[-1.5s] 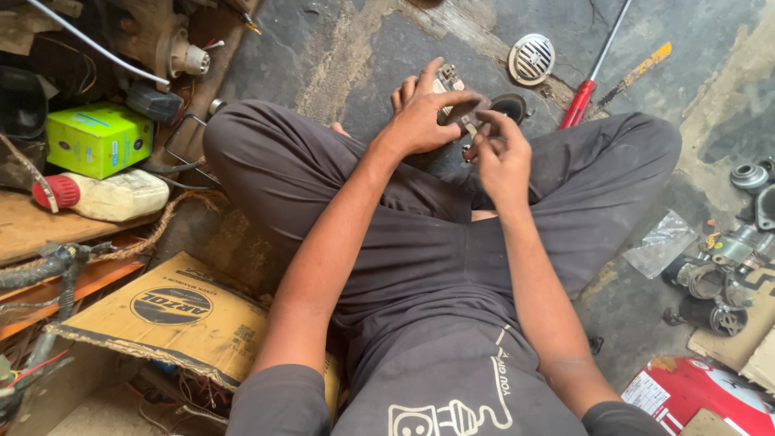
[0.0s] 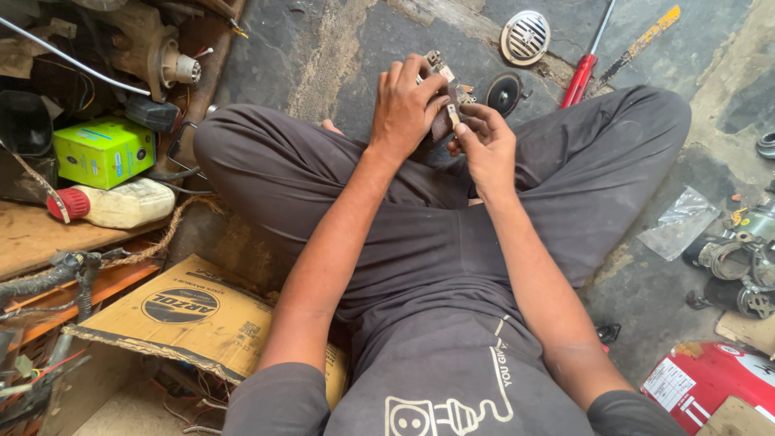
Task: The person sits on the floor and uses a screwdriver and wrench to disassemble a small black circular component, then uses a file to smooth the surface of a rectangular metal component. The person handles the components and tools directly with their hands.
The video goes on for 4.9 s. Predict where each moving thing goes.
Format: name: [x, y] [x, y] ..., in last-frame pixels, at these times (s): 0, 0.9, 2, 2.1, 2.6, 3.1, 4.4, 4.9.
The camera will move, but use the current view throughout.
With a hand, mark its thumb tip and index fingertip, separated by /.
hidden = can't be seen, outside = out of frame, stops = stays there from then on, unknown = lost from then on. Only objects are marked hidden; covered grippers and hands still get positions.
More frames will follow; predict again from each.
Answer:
folded brown sandpaper: [441, 116] [444, 112] [449, 102] [449, 102] [447, 111] [447, 123] [501, 129] [480, 119]
small metal contact strip: [453, 116] [461, 107] [470, 100] [470, 99] [473, 105] [458, 122] [460, 115] [441, 108]
left hand: [446, 98]/[443, 80] [446, 133]/[446, 87] [445, 121]/[451, 81] [444, 121]/[449, 83] [454, 124]/[452, 98] [445, 139]/[450, 116] [457, 119]/[463, 117] [443, 103]/[433, 108]
right hand: [460, 126]/[461, 108] [463, 124]/[463, 98] [474, 123]/[476, 108] [479, 118]/[482, 108] [480, 110]/[474, 94] [468, 131]/[457, 122] [491, 123]/[497, 126] [466, 115]/[473, 99]

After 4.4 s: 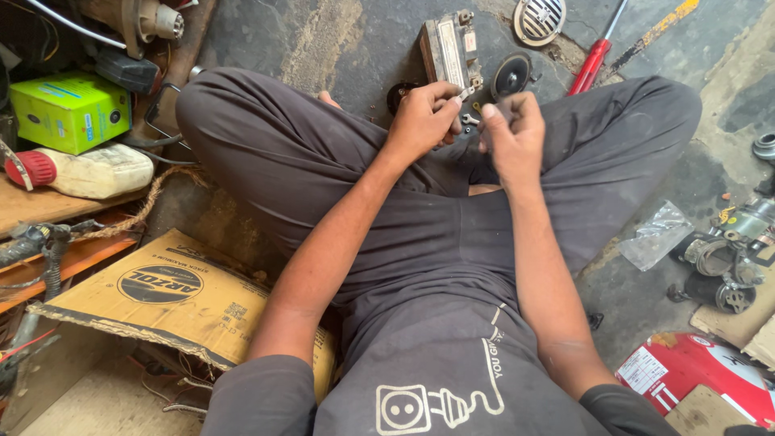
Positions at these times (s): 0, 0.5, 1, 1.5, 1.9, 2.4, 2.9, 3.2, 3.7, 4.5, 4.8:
folded brown sandpaper: [504, 113] [483, 102] [462, 75] [478, 76] [476, 80] [475, 69] [473, 78] [471, 76] [466, 62] stops
small metal contact strip: [461, 96] [442, 86] [438, 78] [450, 73] [450, 74] [448, 71] [447, 70] stops
left hand: [458, 99]/[464, 98] [445, 81]/[434, 85] [442, 79]/[433, 83] [445, 67]/[440, 77] stops
right hand: [494, 106]/[499, 109] [469, 95]/[478, 79] [452, 65]/[456, 58] [466, 65]/[470, 63] [465, 69]/[468, 67] [465, 59]/[469, 59] [462, 65]/[465, 61] [460, 60]/[466, 58] stops

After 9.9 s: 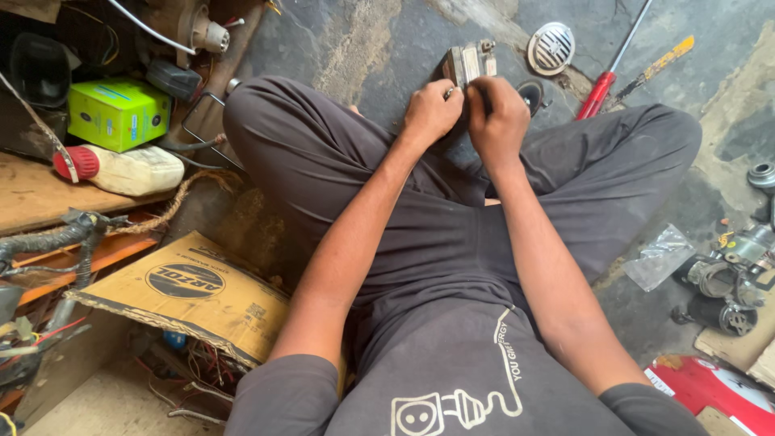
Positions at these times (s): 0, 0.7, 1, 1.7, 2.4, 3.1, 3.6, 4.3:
folded brown sandpaper: [482, 96] [481, 93] [481, 93] [482, 93] [483, 92] [505, 102] [487, 99] [488, 92]
small metal contact strip: [452, 92] [451, 92] [453, 91] [453, 92] [457, 92] [470, 97] [462, 93] [462, 91]
right hand: [471, 82]/[476, 78] [471, 84]/[475, 82] [469, 81]/[474, 78] [471, 87]/[474, 85] [473, 86]/[476, 83] [495, 91]/[501, 89] [479, 86]/[486, 84] [481, 85]/[485, 84]

